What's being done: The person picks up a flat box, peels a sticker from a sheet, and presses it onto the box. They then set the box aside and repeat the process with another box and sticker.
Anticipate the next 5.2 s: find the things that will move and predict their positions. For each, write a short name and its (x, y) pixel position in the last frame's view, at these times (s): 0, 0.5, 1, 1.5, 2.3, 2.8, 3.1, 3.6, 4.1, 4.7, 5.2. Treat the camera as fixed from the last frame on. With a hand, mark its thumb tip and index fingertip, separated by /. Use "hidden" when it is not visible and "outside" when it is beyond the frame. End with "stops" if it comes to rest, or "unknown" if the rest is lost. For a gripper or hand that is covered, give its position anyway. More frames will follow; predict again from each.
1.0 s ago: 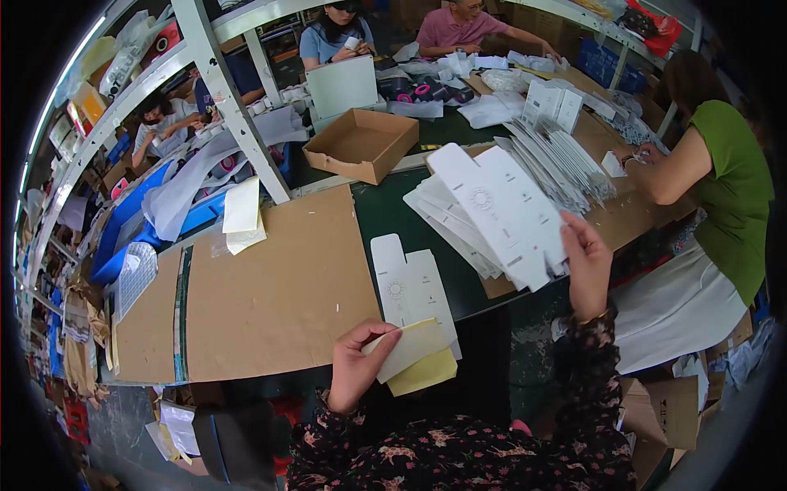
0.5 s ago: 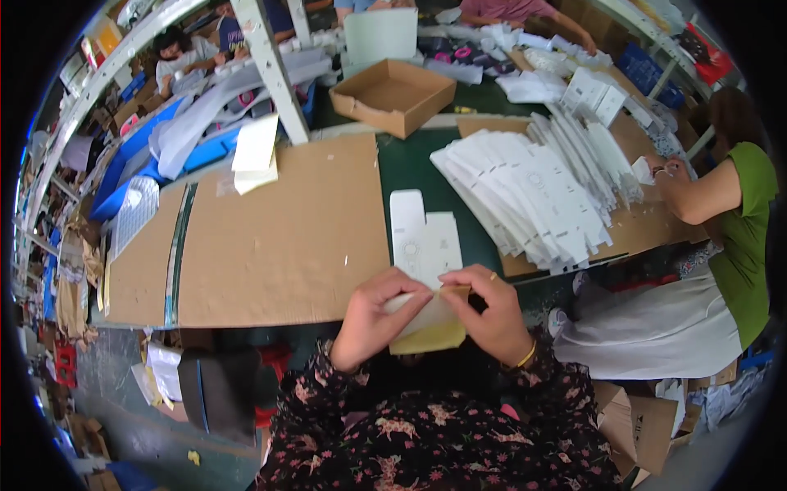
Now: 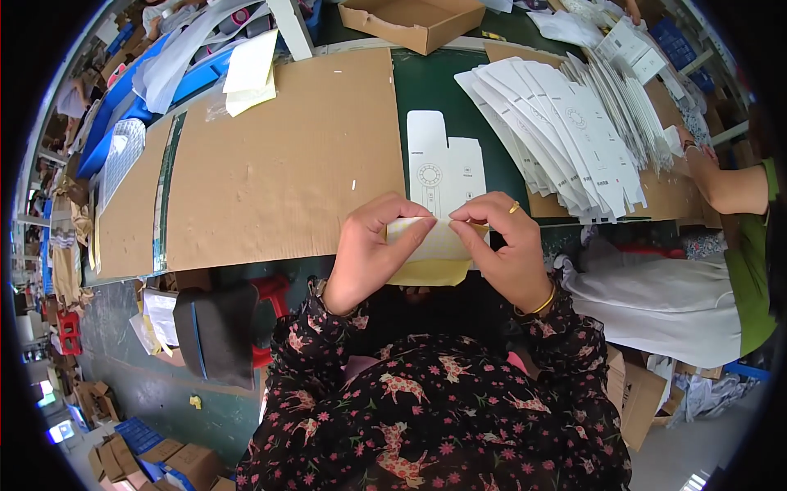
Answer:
flat white printed box: (445, 190) (445, 190) (445, 190) (445, 190) (445, 190) (445, 190) (445, 190) (445, 190) (450, 199) (584, 117) (597, 134)
yellow sticker sheet: (429, 252) (419, 243) (421, 245) (428, 257) (427, 243) (427, 253) (427, 253) (434, 247) (424, 263) (408, 249) (411, 248)
left hand: (426, 223)/(424, 219) (420, 209)/(418, 206) (417, 210)/(417, 206) (426, 215)/(424, 211) (420, 205)/(418, 203) (421, 217)/(422, 212) (422, 216)/(421, 212) (423, 214)/(422, 208) (410, 228)/(408, 225) (393, 222)/(394, 221) (399, 226)/(397, 224)
right hand: (461, 225)/(461, 217) (453, 211)/(454, 201) (441, 214)/(443, 202) (450, 217)/(449, 212) (444, 162)/(444, 157) (422, 140)/(426, 138) (418, 142)/(423, 141) (432, 128)/(435, 118) (474, 246)/(476, 249) (639, 161)/(637, 146) (514, 200)/(517, 182)

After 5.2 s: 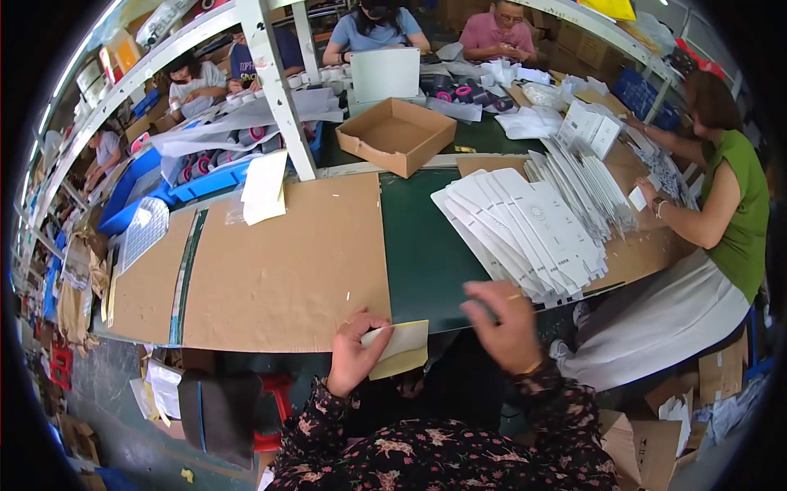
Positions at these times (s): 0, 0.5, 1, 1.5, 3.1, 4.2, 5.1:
yellow sticker sheet: (400, 347) (394, 349) (397, 348) (402, 343) (296, 228) (287, 211) (287, 211)
left hand: (389, 330)/(388, 328) (393, 327)/(389, 325) (398, 326)/(394, 325) (393, 329)/(391, 326) (276, 234)/(280, 230) (243, 222)/(236, 213) (575, 430)/(598, 423)
right hand: (480, 300)/(481, 286) (421, 328)/(422, 322) (424, 322)/(426, 318) (418, 321)/(418, 317) (441, 303)/(435, 299) (440, 301)/(434, 297) (600, 266)/(600, 270)

